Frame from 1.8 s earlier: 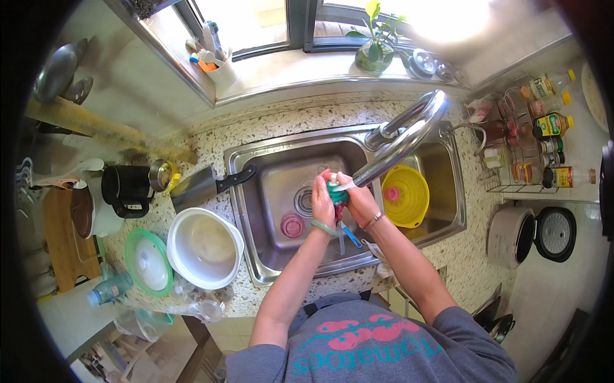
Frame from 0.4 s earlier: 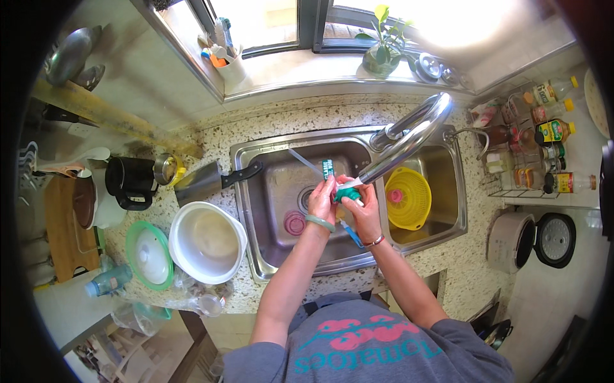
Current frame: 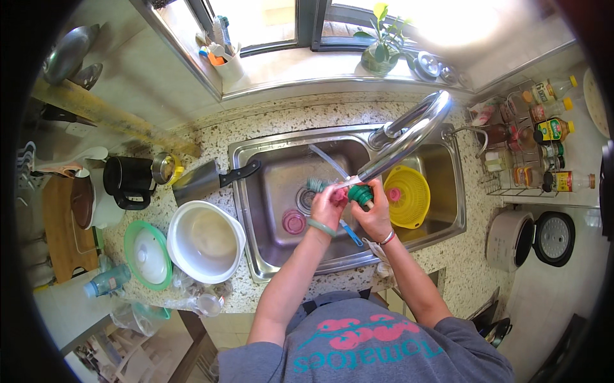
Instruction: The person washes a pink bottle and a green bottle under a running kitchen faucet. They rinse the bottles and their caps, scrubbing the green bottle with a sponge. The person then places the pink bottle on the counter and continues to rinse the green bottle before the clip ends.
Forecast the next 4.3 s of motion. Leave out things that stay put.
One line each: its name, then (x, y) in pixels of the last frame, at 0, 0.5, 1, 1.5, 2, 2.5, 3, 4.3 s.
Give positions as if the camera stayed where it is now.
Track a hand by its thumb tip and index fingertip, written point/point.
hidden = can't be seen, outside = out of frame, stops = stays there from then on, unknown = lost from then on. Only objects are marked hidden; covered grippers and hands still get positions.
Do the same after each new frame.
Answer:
green bottle lid with straw: (360, 194) (356, 201) (349, 205) (339, 195) (341, 188) (334, 188) (336, 189) (339, 189)
right hand: (352, 201)/(359, 185) (349, 210)/(357, 187) (346, 217)/(352, 187) (342, 212)/(345, 191) (354, 193)/(353, 186) (348, 193)/(346, 187) (346, 188)/(346, 184) (345, 183)/(347, 180)

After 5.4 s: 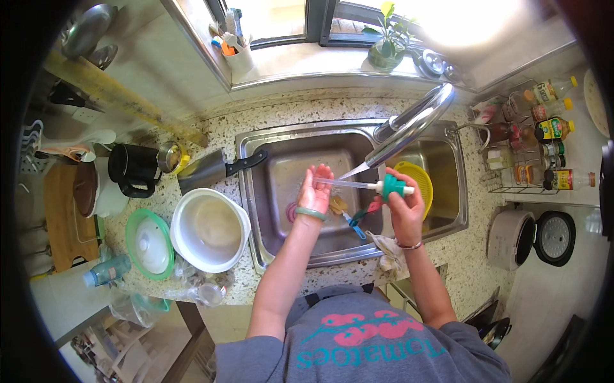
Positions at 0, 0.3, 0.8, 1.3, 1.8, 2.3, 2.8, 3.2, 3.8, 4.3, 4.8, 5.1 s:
green bottle lid with straw: (391, 188) (390, 184) (385, 191) (349, 182) (344, 179) (342, 178) (343, 179) (362, 225) (437, 298) (487, 271) (465, 230) (496, 238)
translucent pink bottle: (293, 212) (293, 212) (300, 212) (305, 211) (308, 211) (308, 212) (308, 212) (309, 224) (319, 232) (296, 243) (288, 238) (288, 243)
left hand: (312, 170)/(318, 167) (289, 198)/(283, 178) (313, 221)/(294, 198) (316, 215)/(298, 192) (319, 217)/(303, 194) (319, 218)/(304, 194) (320, 218)/(304, 194) (323, 227)/(305, 204) (325, 233)/(315, 204) (316, 237)/(306, 222) (305, 250)/(293, 234) (322, 238)/(314, 212)
right hand: (388, 194)/(395, 175) (389, 192)/(397, 171) (384, 196)/(390, 178) (344, 192)/(351, 172) (335, 192)/(343, 174) (333, 191)/(341, 172) (334, 192)/(341, 173) (351, 231)/(354, 210) (395, 247)/(412, 215) (433, 222)/(443, 196) (410, 204)/(414, 185) (430, 208)/(434, 187)

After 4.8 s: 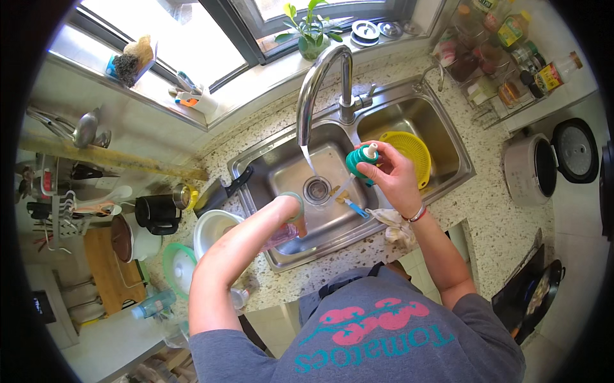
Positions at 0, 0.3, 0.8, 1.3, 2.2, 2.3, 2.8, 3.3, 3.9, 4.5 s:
green bottle lid with straw: (363, 160) (378, 149) (292, 224) (278, 254) (518, 220) (527, 217) (525, 201) stops
translucent pink bottle: (283, 233) (279, 235) (309, 211) (306, 226) (486, 215) (496, 211) (498, 201) stops
small pink cap: (392, 161) (392, 161) (392, 161) (392, 161) (392, 161) (392, 161) (392, 161) (387, 161) (301, 181) (313, 175)
left hand: (305, 241)/(295, 230) (314, 225)/(305, 205) (330, 221)/(317, 183) (342, 225)/(303, 166) (476, 231)/(488, 182) (473, 219)/(477, 183) (420, 182)/(421, 173) (391, 166)/(391, 159) (296, 175)/(303, 180) (305, 170)/(317, 183)
right hand: (360, 165)/(362, 147) (372, 160)/(374, 139) (337, 195)/(333, 157) (321, 226)/(309, 188) (459, 219)/(476, 208) (475, 212)/(490, 209) (484, 202)/(501, 207) (458, 222)/(459, 215) (307, 180)/(312, 171) (310, 177)/(318, 172)

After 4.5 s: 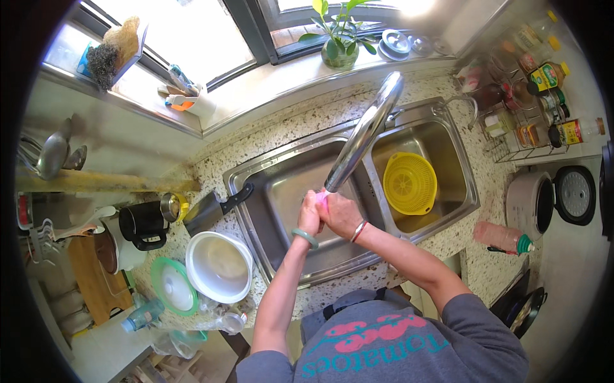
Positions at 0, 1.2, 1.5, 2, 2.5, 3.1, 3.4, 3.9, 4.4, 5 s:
small pink cap: (321, 198) (318, 200) (316, 203) (321, 203) (323, 203) (323, 199) (327, 202) (318, 203) (330, 218) (348, 230)
left hand: (312, 190)/(322, 203) (302, 188)/(325, 200) (303, 191)/(320, 207) (307, 193)/(320, 195) (331, 200)/(320, 197) (325, 203)/(314, 192) (314, 193)/(325, 189) (328, 203)/(321, 192) (313, 206)/(319, 211) (315, 237)/(304, 216)
right hand: (318, 201)/(326, 194) (319, 197)/(316, 190) (319, 197)/(316, 192) (326, 185)/(319, 192) (333, 187)/(320, 200) (336, 185)/(323, 199) (335, 191)/(324, 200) (333, 195)/(329, 200) (331, 212)/(324, 223) (352, 238)/(348, 216)

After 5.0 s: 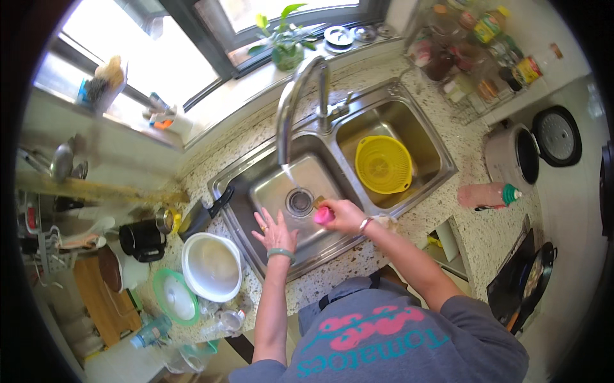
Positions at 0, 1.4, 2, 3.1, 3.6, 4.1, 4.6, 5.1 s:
green bottle lid with straw: (509, 194) (506, 192) (502, 198) (257, 367) (284, 341) (286, 284) (285, 273) (271, 301)
translucent pink bottle: (481, 196) (484, 193) (481, 200) (274, 333) (301, 313) (307, 268) (305, 261) (295, 284)
small pink cap: (323, 214) (471, 218) hidden (303, 237) (370, 105) (344, 72) (342, 73) (328, 195)
left hand: (298, 229)/(283, 212) (479, 210)/(485, 170) (481, 213)/(484, 181) (293, 335)/(249, 329) (318, 313)/(276, 307) (324, 268)/(277, 263) (323, 261)/(277, 256) (312, 280)/(268, 275)
right hand: (330, 222)/(322, 203) (463, 215)/(476, 212) (465, 212)/(475, 204) (311, 252)/(294, 221) (367, 99)/(362, 100) (339, 66)/(342, 69) (334, 71)/(341, 70) (328, 198)/(323, 182)

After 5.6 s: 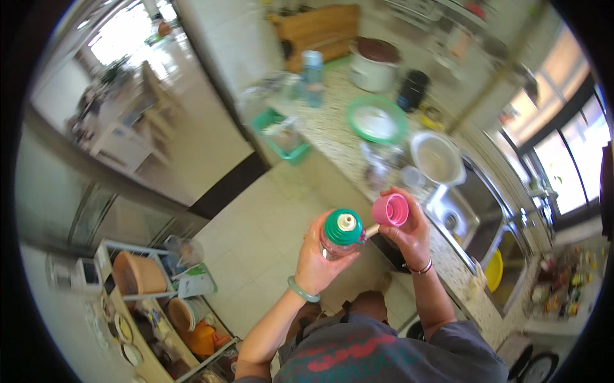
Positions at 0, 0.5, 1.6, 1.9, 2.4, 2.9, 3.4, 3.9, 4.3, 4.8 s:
green bottle lid with straw: (343, 226) (166, 202) (127, 91) (126, 85) (118, 82) (113, 90) (113, 90) (113, 90) (113, 90) hidden
translucent pink bottle: (337, 246) (192, 221) (137, 102) (134, 94) (124, 90) (118, 95) (118, 96) (119, 95) (119, 95) hidden
small pink cap: (390, 210) (197, 187) (146, 86) (143, 82) (135, 83) (130, 91) (128, 98) (127, 98) (127, 98) hidden
left hand: (358, 253)/(335, 215) (214, 223)/(190, 199) (145, 102)/(139, 101) (142, 94)/(135, 93) (130, 90)/(125, 92) (123, 96)/(118, 97) (122, 98)/(117, 99) (119, 103)/(118, 105) (144, 70)/(151, 68) (172, 76)/(173, 80)
right hand: (378, 230)/(394, 188) (205, 204)/(210, 171) (148, 94)/(152, 85) (144, 88)/(148, 81) (135, 88)/(138, 84) (132, 95)/(132, 91) (131, 102)/(130, 97) (139, 87)/(138, 92) (158, 63)/(156, 65) (162, 103)/(170, 91)

